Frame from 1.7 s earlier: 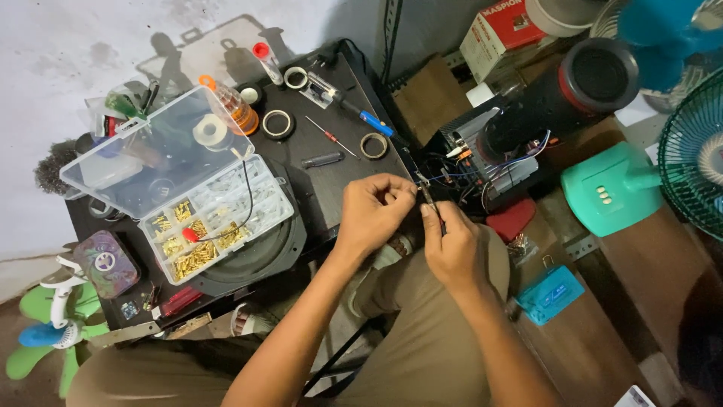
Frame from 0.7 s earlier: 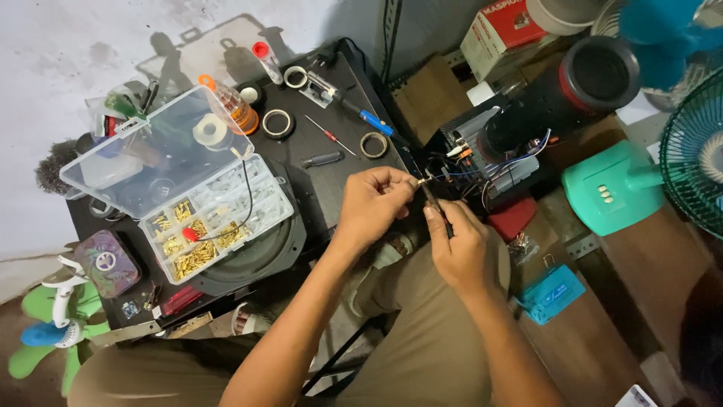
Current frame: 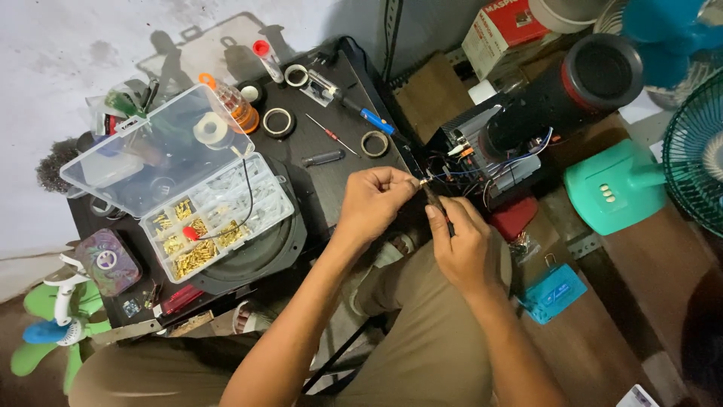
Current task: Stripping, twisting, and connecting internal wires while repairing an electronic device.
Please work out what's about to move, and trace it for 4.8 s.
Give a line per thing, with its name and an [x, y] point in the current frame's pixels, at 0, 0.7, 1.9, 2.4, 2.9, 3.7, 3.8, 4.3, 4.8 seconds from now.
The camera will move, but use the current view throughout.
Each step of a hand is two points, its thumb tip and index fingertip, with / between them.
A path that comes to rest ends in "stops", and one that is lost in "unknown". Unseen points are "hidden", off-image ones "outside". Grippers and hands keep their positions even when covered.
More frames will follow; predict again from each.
right hand: [431, 205]/[433, 205] [432, 203]/[427, 204] [434, 206]/[433, 218] [439, 210]/[434, 224] [439, 209]/[437, 219] [437, 211]/[434, 214] [437, 209]/[435, 216] [436, 209]/[431, 224] [441, 209]/[435, 224]

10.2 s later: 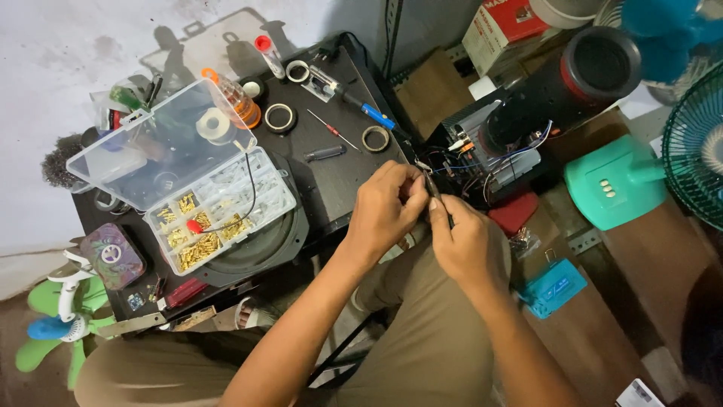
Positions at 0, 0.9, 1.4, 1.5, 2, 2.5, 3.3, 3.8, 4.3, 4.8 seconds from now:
left hand: [420, 182]/[419, 182] [416, 183]/[416, 189] [417, 185]/[418, 191] [417, 184]/[421, 188] [415, 183]/[420, 186] [412, 182]/[419, 187] [448, 201]/[428, 187] [464, 198]/[444, 184] [433, 203]/[418, 190] [417, 190]/[421, 188]
right hand: [439, 199]/[432, 213] [438, 201]/[431, 211] [435, 199]/[434, 208] [436, 199]/[432, 209] [439, 197]/[431, 217] [436, 197]/[428, 214] [437, 192]/[415, 214] [441, 195]/[423, 223] [430, 194]/[418, 218] [427, 196]/[420, 227]

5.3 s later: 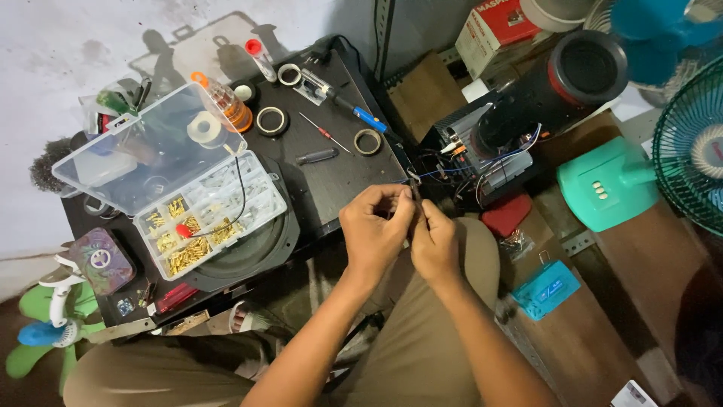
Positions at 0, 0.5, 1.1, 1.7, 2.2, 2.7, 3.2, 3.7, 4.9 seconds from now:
small metal pliers: [418, 202] [425, 194] [427, 195] [415, 198] [411, 201] [413, 202] [403, 221] hidden [322, 210]
blue wire with brass terminal: [433, 174] [434, 173] [438, 170] [431, 173] [432, 173] [432, 174] [423, 175] [426, 176] [407, 174]
left hand: [405, 195]/[409, 195] [427, 223]/[428, 209] [445, 210]/[438, 196] [406, 192]/[399, 182] [398, 191]/[402, 195] [398, 195]/[403, 198] [388, 184]/[392, 185] [398, 185]/[399, 188] [387, 187]/[396, 183]
right hand: [419, 205]/[410, 233] [427, 194]/[414, 225] [424, 201]/[413, 232] [412, 200]/[402, 228] [410, 201]/[405, 228] [415, 202]/[407, 229] [406, 230]/[406, 219] [372, 217]/[367, 203] [409, 181]/[406, 171]

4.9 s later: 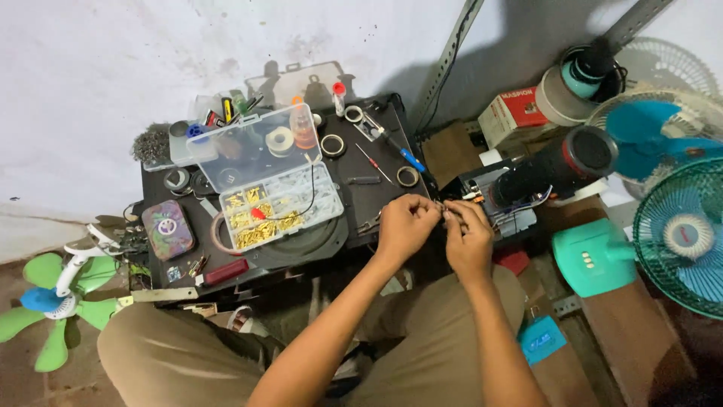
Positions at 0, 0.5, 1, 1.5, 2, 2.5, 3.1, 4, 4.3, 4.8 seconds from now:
blue wire with brass terminal: [445, 206] [445, 202] [439, 195] [441, 190] [450, 197] [451, 197] [448, 206] [444, 209] stops
black lead with red part and connectors: [313, 196] [313, 196] [313, 196] [307, 166] [296, 167] [325, 168] [431, 202] stops
left hand: [427, 213]/[434, 212] [435, 208]/[435, 198] [417, 207]/[411, 188] [311, 172]/[300, 177] [302, 169]/[295, 172] [339, 163]/[336, 146] [432, 206]/[431, 207] [426, 197]/[430, 203] [428, 198]/[430, 202] [431, 200]/[432, 201]
right hand: [446, 212]/[445, 204] [450, 205]/[447, 201] [448, 198]/[445, 193] [453, 191]/[451, 185] [455, 194]/[453, 187] [462, 195]/[459, 188] [458, 205]/[456, 201] [452, 208]/[450, 204] stops

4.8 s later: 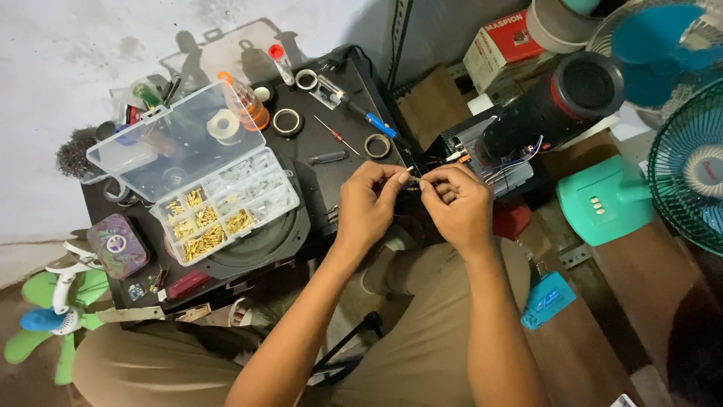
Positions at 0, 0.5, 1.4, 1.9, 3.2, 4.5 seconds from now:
black lead with red part and connectors: [407, 176] [407, 175] [409, 173] [411, 178] [409, 172] [389, 170]
left hand: [403, 175]/[405, 174] [402, 175]/[404, 176] [403, 175]/[406, 179] [405, 184]/[408, 182] [401, 175]/[408, 174] [383, 174]/[388, 175]

